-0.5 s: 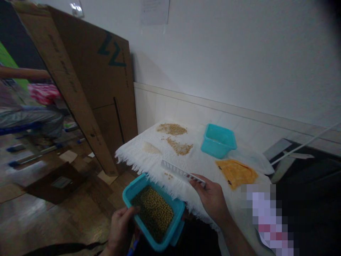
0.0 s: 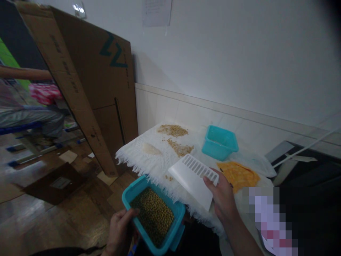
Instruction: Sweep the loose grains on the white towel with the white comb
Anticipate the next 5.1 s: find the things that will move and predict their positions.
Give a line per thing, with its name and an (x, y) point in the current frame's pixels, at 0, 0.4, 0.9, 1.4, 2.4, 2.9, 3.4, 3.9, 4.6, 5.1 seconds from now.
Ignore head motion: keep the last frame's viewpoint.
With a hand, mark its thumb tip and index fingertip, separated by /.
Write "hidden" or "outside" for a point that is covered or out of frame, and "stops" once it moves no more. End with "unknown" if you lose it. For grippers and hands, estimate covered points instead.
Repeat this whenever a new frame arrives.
white slotted comb: (193, 178) (186, 182) (203, 151) (199, 154) (198, 156) (196, 155) (190, 154) (190, 157) (188, 160) (189, 158)
teal tub of beans: (153, 215) (153, 213) (153, 212) (155, 213) (159, 215) (158, 216) (156, 210) (151, 207) stops
left hand: (141, 206)/(136, 226) (139, 206)/(136, 224) (141, 208)/(134, 226) (143, 208)/(136, 224) (147, 206)/(142, 226) (145, 208)/(141, 225) (143, 204)/(139, 222) (138, 201)/(135, 217) stops
right hand: (203, 174)/(207, 170) (197, 176)/(200, 172) (209, 152)/(213, 152) (206, 153)/(207, 157) (206, 154)/(208, 159) (203, 155)/(206, 159) (196, 153)/(199, 157) (196, 156)/(199, 160) (194, 159)/(197, 164) (198, 158)/(201, 161)

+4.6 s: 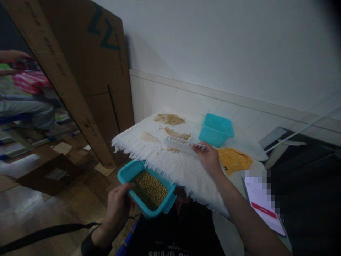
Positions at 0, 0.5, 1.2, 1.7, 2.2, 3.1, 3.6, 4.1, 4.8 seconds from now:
white slotted comb: (184, 146) (186, 143) (195, 158) (194, 162) (194, 160) (187, 161) (179, 159) (172, 165) (178, 151)
left hand: (134, 183)/(132, 197) (134, 182)/(132, 197) (135, 182)/(132, 196) (136, 183)/(133, 196) (135, 182)/(133, 197) (134, 181)/(132, 196) (132, 180)/(130, 194) (131, 179)/(130, 193) (129, 179)/(128, 191)
right hand: (190, 144)/(193, 149) (194, 142)/(197, 147) (203, 164)/(203, 166) (202, 167)/(201, 168) (201, 166)/(200, 167) (194, 165)/(193, 167) (187, 163)/(186, 164) (182, 169)/(178, 169) (185, 154)/(185, 156)

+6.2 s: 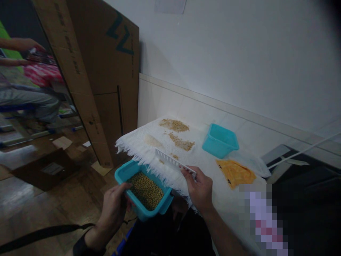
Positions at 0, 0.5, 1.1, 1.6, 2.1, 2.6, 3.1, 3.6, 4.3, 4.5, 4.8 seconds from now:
white slotted comb: (174, 164) (189, 164) (189, 158) (194, 155) (197, 158) (198, 161) (200, 163) (196, 165) (182, 166) (177, 170) (193, 151)
right hand: (183, 168)/(180, 169) (197, 170)/(197, 172) (197, 156)/(198, 159) (203, 154)/(204, 157) (205, 162)/(206, 166) (207, 165)/(207, 168) (207, 166)/(207, 169) (204, 168)/(204, 171) (190, 170)/(190, 173) (187, 173)/(187, 176) (199, 153)/(200, 157)

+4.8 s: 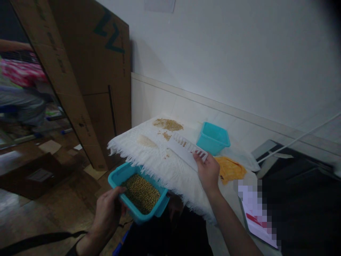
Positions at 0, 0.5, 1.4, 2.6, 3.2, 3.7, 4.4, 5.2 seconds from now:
white slotted comb: (186, 150) (182, 149) (181, 154) (174, 161) (192, 160) (174, 153) (165, 141) (148, 132)
right hand: (193, 152)/(193, 155) (189, 150)/(190, 156) (187, 155)/(188, 159) (182, 164)/(182, 166) (195, 165)/(195, 162) (175, 163)/(173, 155) (168, 145)/(170, 144) (153, 129)/(156, 130)

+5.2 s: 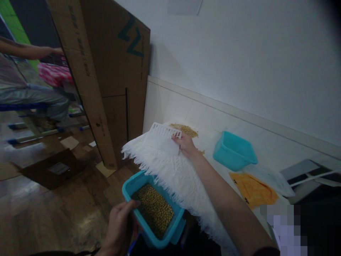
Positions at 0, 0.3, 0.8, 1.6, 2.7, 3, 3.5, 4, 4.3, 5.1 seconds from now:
white slotted comb: (164, 137) (181, 137) (176, 142) (196, 148) (209, 151) (204, 153) (200, 154) (201, 160) (212, 161) (209, 170)
teal tub of beans: (154, 209) (153, 209) (152, 208) (151, 207) (155, 213) (157, 214) (156, 213) (157, 215) stops
left hand: (140, 199)/(137, 220) (140, 199)/(137, 219) (139, 197)/(135, 217) (141, 198)/(134, 218) (144, 203)/(138, 221) (146, 203)/(140, 222) (142, 201)/(138, 222) (144, 202)/(138, 222) stops
right hand: (169, 135)/(172, 136) (185, 137)/(186, 137) (180, 150)/(177, 146) (201, 147)/(200, 150) (213, 158)/(208, 158) (209, 161)/(204, 157) (207, 160)/(204, 157) (210, 164)/(206, 162) (222, 164)/(217, 163) (221, 180)/(215, 176)

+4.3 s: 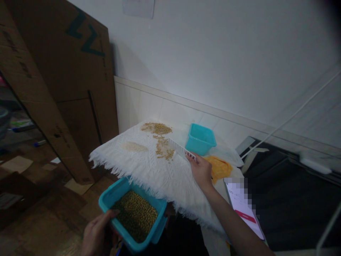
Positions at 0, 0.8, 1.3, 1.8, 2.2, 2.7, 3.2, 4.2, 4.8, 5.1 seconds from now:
white slotted comb: (181, 152) (178, 160) (182, 166) (183, 172) (185, 174) (188, 181) (191, 187) (183, 189) (183, 186) (180, 201)
right hand: (187, 153)/(185, 153) (187, 167)/(183, 164) (190, 172)/(186, 170) (191, 177)/(187, 175) (194, 181)/(189, 179) (196, 191)/(191, 188) (198, 196)/(192, 192) (195, 196)/(187, 193) (191, 187)/(186, 188) (188, 199)/(181, 197)

